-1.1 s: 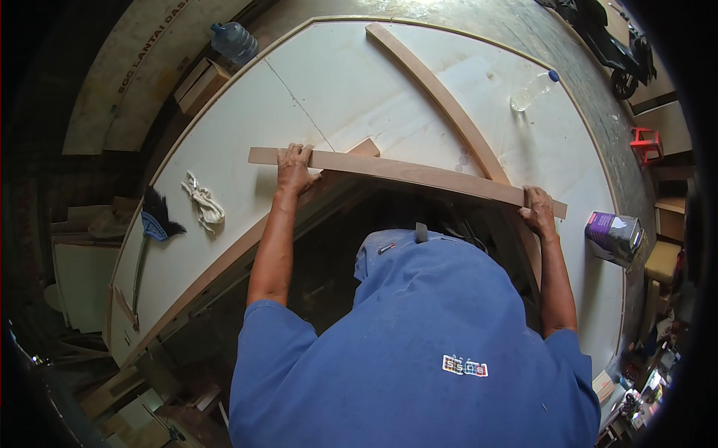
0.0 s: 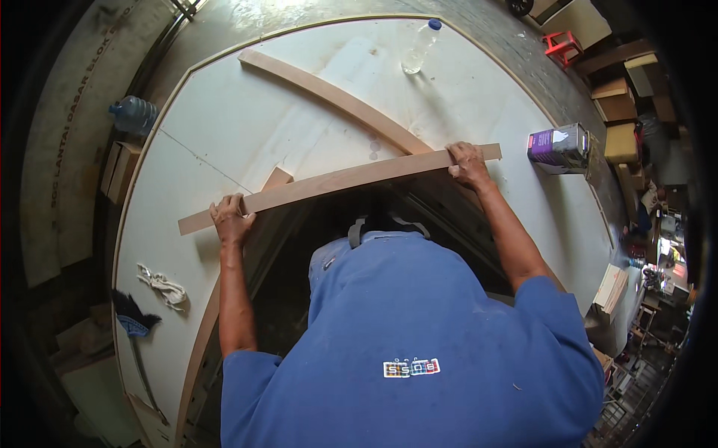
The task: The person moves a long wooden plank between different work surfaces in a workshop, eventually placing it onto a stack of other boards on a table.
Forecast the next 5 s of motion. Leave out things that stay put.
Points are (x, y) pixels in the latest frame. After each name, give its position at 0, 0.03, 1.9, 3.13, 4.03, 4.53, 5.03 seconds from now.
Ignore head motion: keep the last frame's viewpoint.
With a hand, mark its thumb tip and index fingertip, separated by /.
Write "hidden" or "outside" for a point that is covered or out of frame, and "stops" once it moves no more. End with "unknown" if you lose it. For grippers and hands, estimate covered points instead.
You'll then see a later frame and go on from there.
long straight wooden plank: (346, 178) (347, 177) (368, 177) (332, 183) (323, 187) (327, 188) (331, 187)
small dark hand tool: hidden hidden (425, 290) hidden (397, 237) (420, 260) (417, 261)
left hand: (251, 215)/(241, 197) (251, 214)/(241, 197) (369, 157)/(358, 147) (283, 145)/(274, 138) (248, 222)/(232, 199) (251, 217)/(243, 197) (252, 218)/(244, 199)
right hand: (453, 168)/(449, 147) (453, 169)/(449, 147) (423, 289)/(432, 289) (402, 313)/(405, 315) (396, 240)/(400, 229) (417, 265)/(423, 258) (413, 266)/(419, 260)

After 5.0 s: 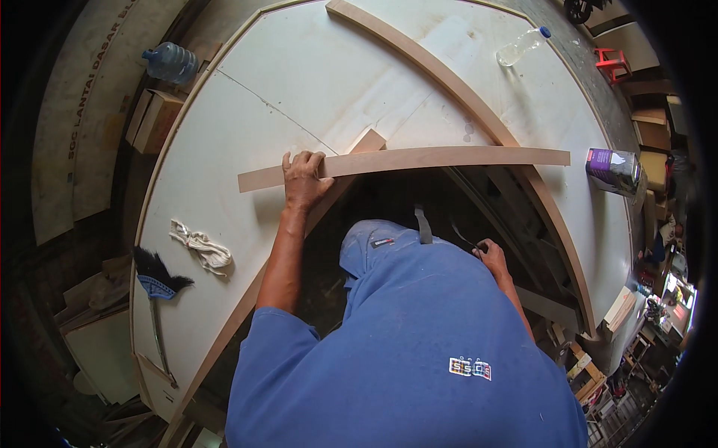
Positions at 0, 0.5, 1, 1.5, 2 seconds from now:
long straight wooden plank: (404, 158) (404, 158) (410, 156) (410, 156) (425, 149)
small dark hand tool: (478, 246) (475, 252) (477, 261) (466, 266) (447, 276)
left hand: (329, 180)/(323, 157) (330, 180)/(324, 154) (283, 159)/(248, 138) (370, 154)/(354, 130) (466, 165)/(464, 141)
right hand: (475, 251)/(479, 245) (472, 256)/(476, 250) (472, 266)/(477, 261) (464, 270)/(470, 267) (447, 278)/(450, 279)

